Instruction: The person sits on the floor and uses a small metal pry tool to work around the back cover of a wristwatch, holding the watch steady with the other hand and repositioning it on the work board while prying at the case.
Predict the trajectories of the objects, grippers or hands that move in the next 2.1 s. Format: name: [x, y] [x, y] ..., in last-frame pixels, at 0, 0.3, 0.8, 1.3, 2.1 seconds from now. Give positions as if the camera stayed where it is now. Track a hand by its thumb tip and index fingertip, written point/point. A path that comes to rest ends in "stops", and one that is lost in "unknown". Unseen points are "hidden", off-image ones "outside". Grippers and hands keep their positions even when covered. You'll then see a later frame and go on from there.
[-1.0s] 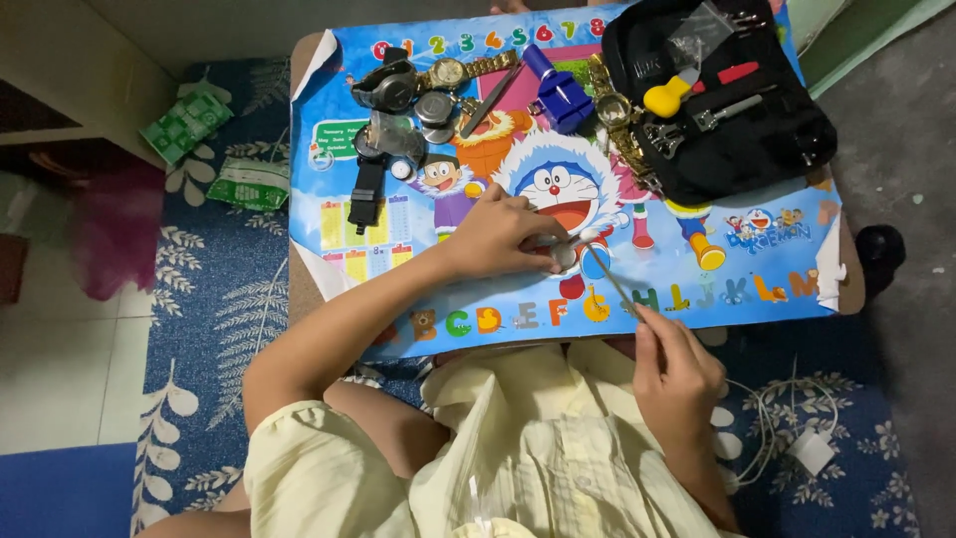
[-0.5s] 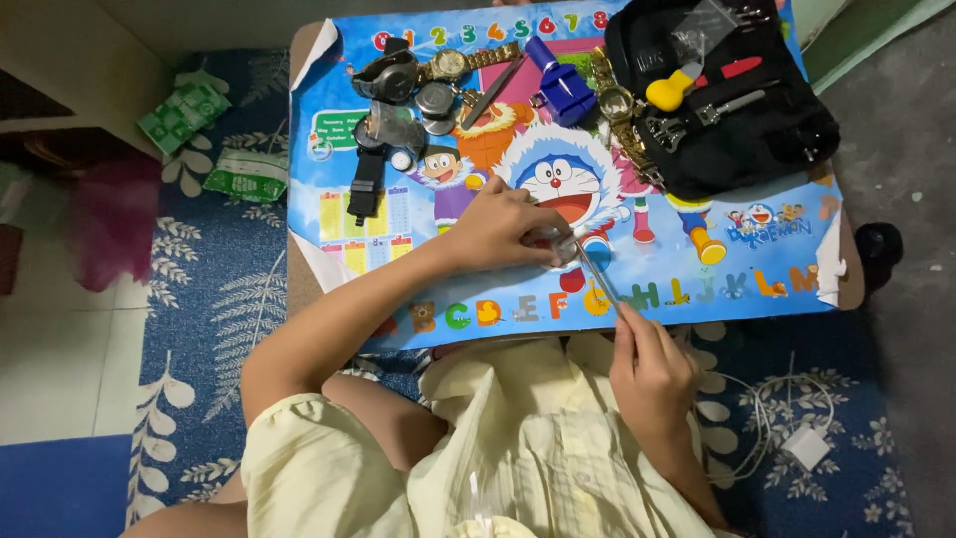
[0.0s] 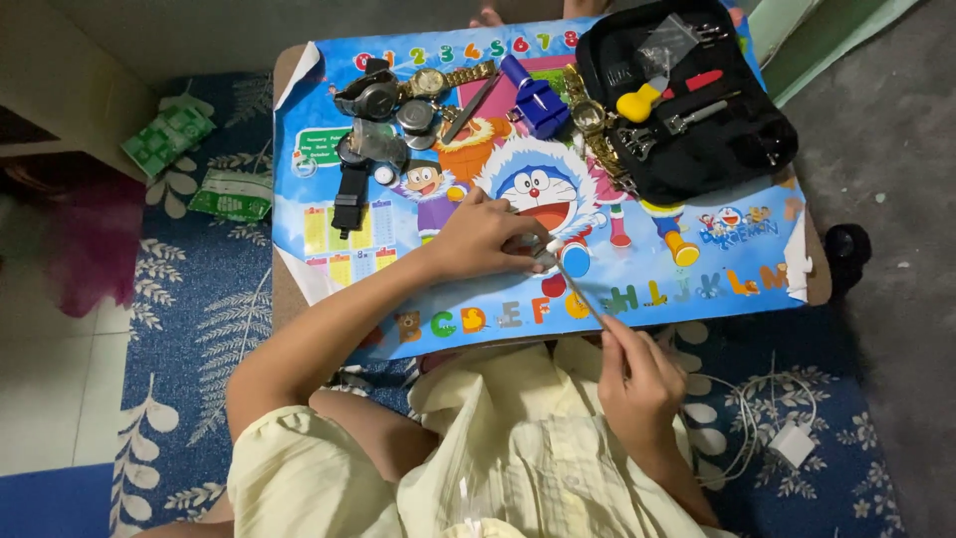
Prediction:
right hand: [612, 332]/[611, 315] [606, 319]/[602, 310] [616, 317]/[609, 305] [608, 310]/[605, 302] [607, 317]/[604, 308]

